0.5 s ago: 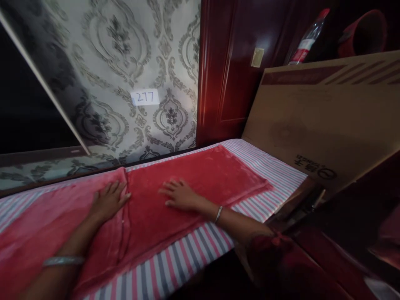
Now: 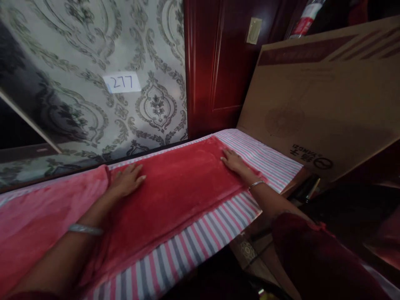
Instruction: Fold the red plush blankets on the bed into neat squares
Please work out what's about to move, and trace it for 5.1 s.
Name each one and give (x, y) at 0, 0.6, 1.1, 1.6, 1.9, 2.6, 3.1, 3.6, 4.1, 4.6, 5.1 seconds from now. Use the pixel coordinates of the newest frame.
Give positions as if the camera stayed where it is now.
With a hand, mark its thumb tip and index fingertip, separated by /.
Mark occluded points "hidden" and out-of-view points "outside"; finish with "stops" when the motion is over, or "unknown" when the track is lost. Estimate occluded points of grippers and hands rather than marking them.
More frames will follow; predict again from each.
red plush blanket: (144, 212) (164, 194) (168, 192) (171, 188) (172, 184) (167, 184) (159, 183) (165, 181) (151, 183) (147, 195) (148, 192)
left hand: (141, 176)/(140, 167) (163, 165)/(161, 157) (162, 166)/(160, 158) (163, 167)/(158, 159) (162, 166)/(158, 158) (163, 162)/(159, 154) (201, 171)/(201, 172) (221, 190)/(223, 192) (204, 178)/(205, 170) (198, 197)/(199, 182) (196, 197)/(197, 182)
right hand: (222, 158)/(223, 151) (210, 151)/(211, 146) (200, 148)/(198, 141) (214, 145)/(216, 141) (212, 144)/(213, 138) (249, 163)/(248, 164) (255, 166)/(254, 167) (255, 167)/(255, 170) (258, 169)/(258, 171) (256, 169)/(258, 171) (243, 157)/(248, 162)

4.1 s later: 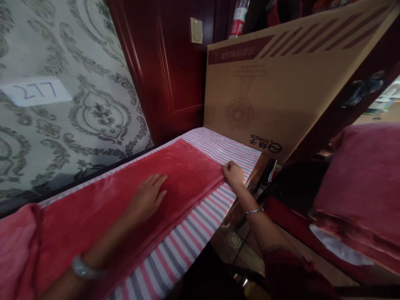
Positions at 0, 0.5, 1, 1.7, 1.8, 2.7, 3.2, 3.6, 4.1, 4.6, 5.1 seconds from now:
red plush blanket: (106, 212) (104, 228) (106, 224) (96, 226) (94, 227) (98, 227) (112, 215) (119, 211) (122, 211) stops
left hand: (167, 192)/(169, 181) (166, 214)/(165, 196) (163, 215)/(164, 196) (166, 221)/(171, 201) (168, 224)/(174, 205) (157, 248)/(166, 221) (191, 201)/(197, 199) (198, 199)/(203, 198) (201, 207)/(208, 189) (202, 207)/(207, 186) (202, 208)/(208, 189)
right hand: (224, 166)/(224, 168) (222, 167)/(225, 168) (209, 158)/(215, 161) (207, 158)/(211, 160) (207, 159)/(211, 160) (217, 165)/(220, 165) stops

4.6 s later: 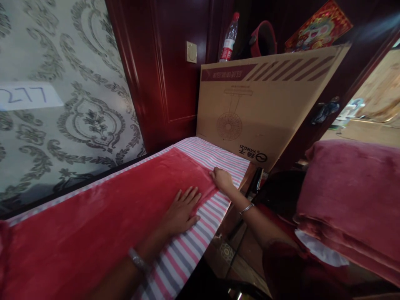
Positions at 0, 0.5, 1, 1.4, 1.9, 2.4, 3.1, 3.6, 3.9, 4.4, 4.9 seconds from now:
red plush blanket: (109, 225) (111, 225) (96, 233) (57, 264) (56, 273) (64, 273) (91, 232) (86, 225) (83, 227) (79, 263) (107, 244)
left hand: (198, 217)/(202, 195) (197, 218)/(203, 199) (199, 219)/(204, 199) (144, 213)/(140, 196) (137, 220)/(128, 202) (137, 222)/(125, 204) (134, 223)/(130, 205) (132, 225)/(130, 206) (133, 226)/(131, 206) (125, 224)/(122, 206) (53, 211)/(52, 222)
right hand: (211, 172)/(214, 174) (212, 174)/(214, 174) (198, 182)/(196, 172) (200, 183)/(198, 173) (200, 182)/(198, 173) (181, 184)/(180, 174) (179, 169)/(180, 162) (163, 165)/(163, 158) (171, 160)/(171, 155) (177, 153)/(180, 152) (172, 151)/(177, 154)

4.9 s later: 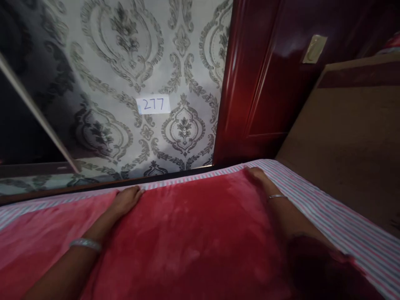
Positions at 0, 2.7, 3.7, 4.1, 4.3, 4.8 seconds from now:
red plush blanket: (166, 242) (104, 291) outside outside outside (91, 297)
left hand: (143, 190)/(140, 197) (150, 208)/(151, 202) (134, 209)/(138, 193) (128, 225)/(132, 201) (118, 266)/(120, 219) (117, 266)/(118, 221)

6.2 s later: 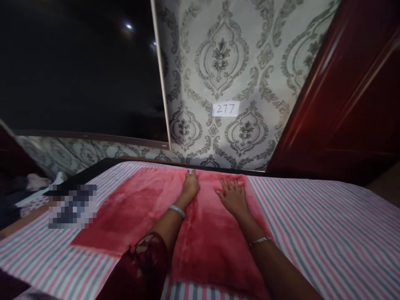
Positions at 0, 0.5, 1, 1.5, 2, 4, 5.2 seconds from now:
red plush blanket: (188, 225) (182, 228) (182, 227) (183, 224) (181, 225) (168, 218) (176, 227)
left hand: (197, 179)/(196, 171) (165, 217)/(165, 197) (169, 253)/(173, 229) (164, 248)/(173, 230) (162, 247)/(168, 233) (83, 247)/(87, 237) (68, 245)/(64, 231)
right hand: (217, 191)/(222, 180) (219, 192)/(222, 182) (192, 188)/(189, 181) (178, 190)/(184, 178) (171, 197)/(178, 178) (142, 173)/(146, 173) (186, 178)/(183, 174)

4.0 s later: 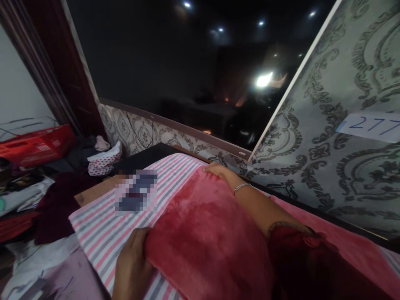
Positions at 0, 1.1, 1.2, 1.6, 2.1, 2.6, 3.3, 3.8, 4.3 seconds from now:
red plush blanket: (231, 242) (246, 264) (253, 268) (253, 268) (253, 268) (261, 276) (254, 267) (240, 257) (239, 253)
left hand: (148, 246)/(152, 233) (143, 247)/(138, 224) (163, 252)/(162, 230) (249, 255)/(238, 220) (250, 258)/(245, 222) (248, 242)/(241, 237) (250, 196)/(243, 182) (256, 196)/(253, 186) (268, 190)/(264, 182)
right hand: (201, 169)/(206, 171) (270, 201)/(261, 193) (284, 222)/(273, 211) (280, 278)/(280, 243) outside/(271, 255) unknown

